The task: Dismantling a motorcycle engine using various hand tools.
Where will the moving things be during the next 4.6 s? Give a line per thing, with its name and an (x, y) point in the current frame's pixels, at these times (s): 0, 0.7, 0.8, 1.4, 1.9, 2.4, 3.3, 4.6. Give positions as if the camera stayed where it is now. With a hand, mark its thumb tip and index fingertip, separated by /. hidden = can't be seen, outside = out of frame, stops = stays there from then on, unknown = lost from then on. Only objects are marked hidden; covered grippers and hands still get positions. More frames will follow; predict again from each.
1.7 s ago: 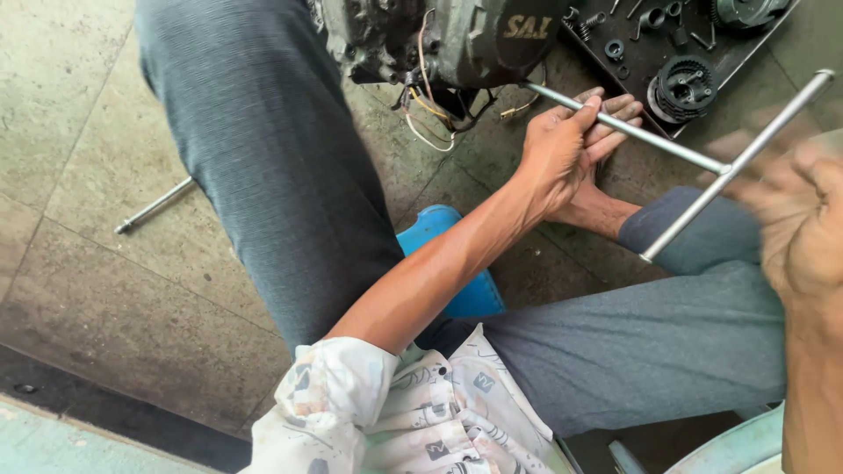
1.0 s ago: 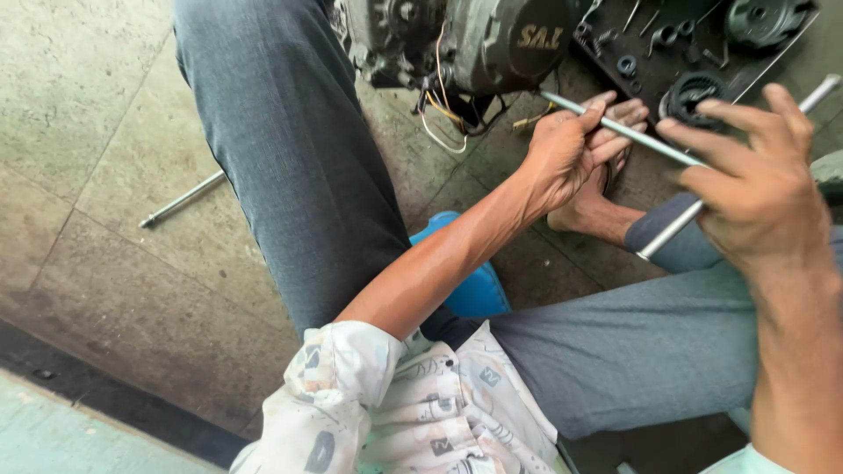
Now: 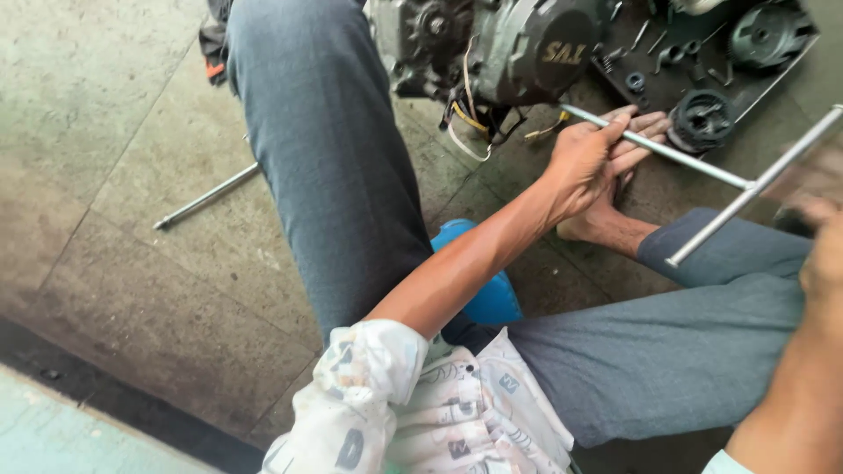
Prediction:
long steel T-handle socket wrench: (705, 167) (668, 167) (676, 173) (679, 161) (648, 144) (684, 185) (691, 193) (702, 177)
left hand: (616, 116)/(631, 109) (618, 126)/(630, 111) (625, 126)/(640, 113) (623, 124)/(643, 112) (624, 126)/(627, 109) (632, 134)/(636, 118) (641, 155)/(649, 140) (662, 143)/(675, 124)
right hand: (831, 168)/(813, 147) (813, 176)/(822, 147) (793, 180)/(778, 165) (727, 206)/(726, 200) (728, 199)/(714, 159) (771, 197)/(834, 148) (716, 212)/(719, 164) (737, 206)/(756, 159)

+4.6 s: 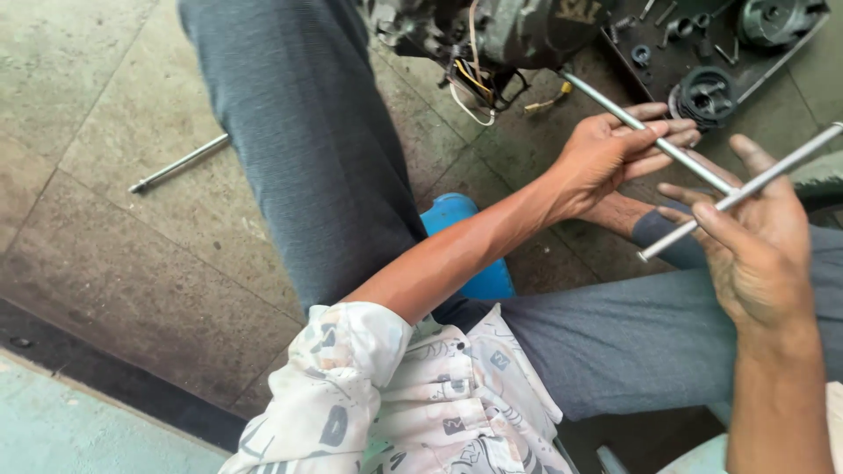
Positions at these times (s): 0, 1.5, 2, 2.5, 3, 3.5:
long steel T-handle socket wrench: (692, 165) (676, 150) (713, 154) (702, 153) (686, 149) (705, 161)
left hand: (654, 126)/(669, 107) (660, 120)/(666, 98) (667, 114)/(675, 94) (652, 119)/(657, 100) (656, 118)/(662, 99) (659, 118)/(663, 100)
right hand: (724, 196)/(750, 148) (720, 178)/(699, 136) (783, 159)/(758, 122) (792, 129)/(793, 116) (742, 157)/(702, 125) (734, 170)/(764, 110)

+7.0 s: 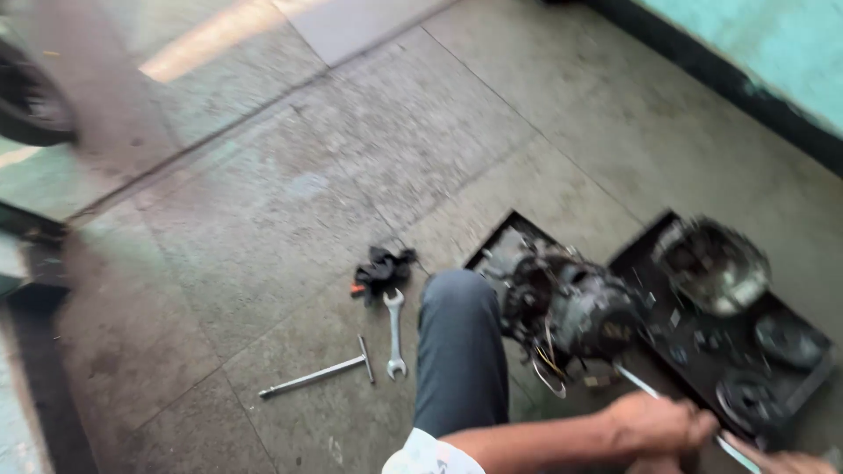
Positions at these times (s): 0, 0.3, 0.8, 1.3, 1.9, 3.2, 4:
long steel T-handle socket wrench: (724, 445) (743, 463) (715, 454) (720, 458) (721, 427) (722, 444) (737, 458)
left hand: (690, 441)/(698, 430) (688, 433)/(694, 426) (680, 428)/(685, 422) (658, 421)/(681, 406) (654, 397)/(658, 395) (656, 405)/(656, 405) (660, 419)/(663, 417)

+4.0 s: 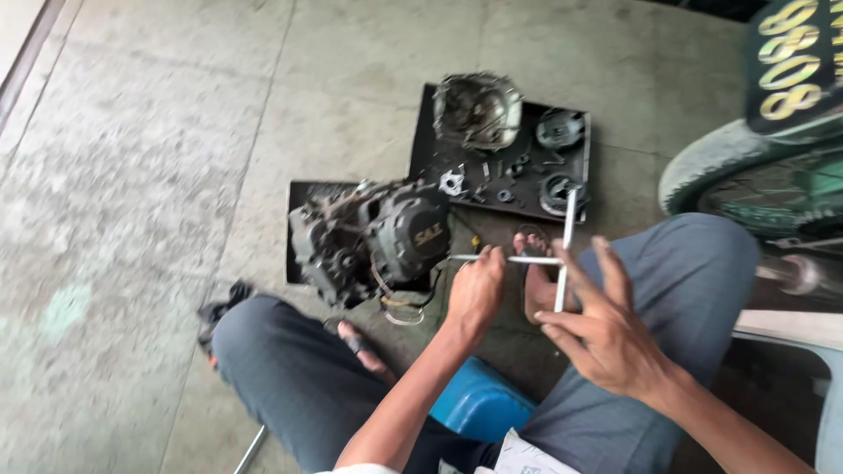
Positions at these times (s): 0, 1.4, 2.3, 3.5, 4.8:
long steel T-handle socket wrench: (537, 261) (529, 280) (533, 271) (547, 251) (517, 270)
left hand: (491, 270)/(493, 267) (484, 283)/(485, 268) (488, 280)/(493, 255) (490, 261)/(489, 246) (492, 277)/(494, 262)
right hand: (545, 329)/(543, 316) (527, 286)/(516, 270) (588, 237)/(577, 214) (590, 276)/(567, 269) (557, 253)/(574, 218)

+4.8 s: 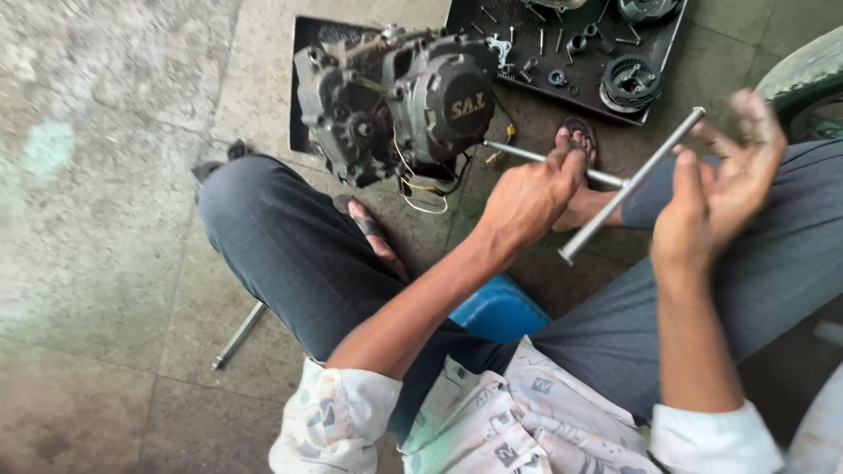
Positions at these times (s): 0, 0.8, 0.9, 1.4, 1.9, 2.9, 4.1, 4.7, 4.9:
long steel T-handle socket wrench: (597, 175) (603, 186) (596, 192) (587, 204) (497, 185) (161, 248) (352, 107) (452, 144) (481, 200)
small engine cover bolt: hidden (475, 145) (476, 142) (484, 134) (499, 144) (469, 53) hidden hidden hidden
left hand: (562, 180)/(568, 161) (568, 185)/(574, 166) (564, 192)/(574, 168) (557, 203)/(577, 169) (496, 185)/(509, 134) (142, 255)/(141, 241) (369, 73)/(368, 59) (453, 152)/(455, 111) (477, 187)/(495, 154)
right hand: (678, 157)/(724, 108) (474, 143)/(476, 138) (467, 141)/(472, 135) (473, 142)/(481, 137) (500, 137)/(508, 133) (464, 57)/(465, 53) (591, 54)/(577, 30) (553, 220)/(553, 176) (529, 286)/(525, 263)

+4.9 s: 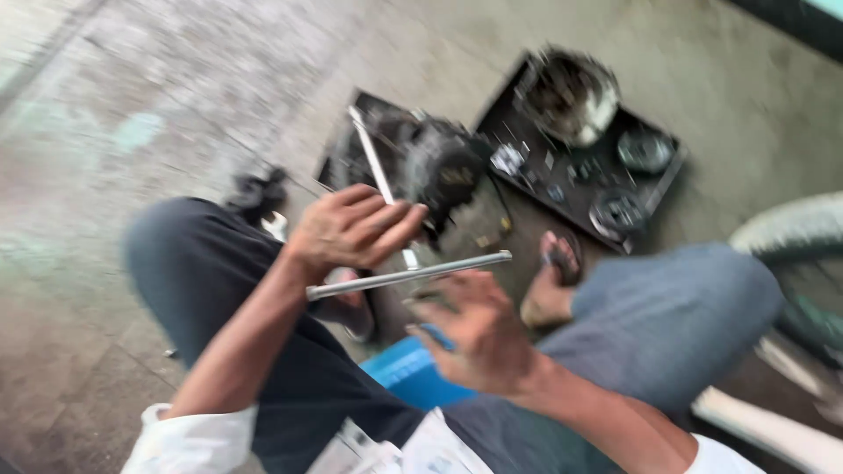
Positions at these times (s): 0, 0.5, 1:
long steel T-handle socket wrench: (402, 240) (325, 223) (348, 192)
left hand: (406, 230)/(420, 204) (381, 189)/(378, 180) (356, 178)/(375, 154)
right hand: (417, 330)/(417, 305) (459, 399)/(449, 377) (456, 412)/(448, 378)

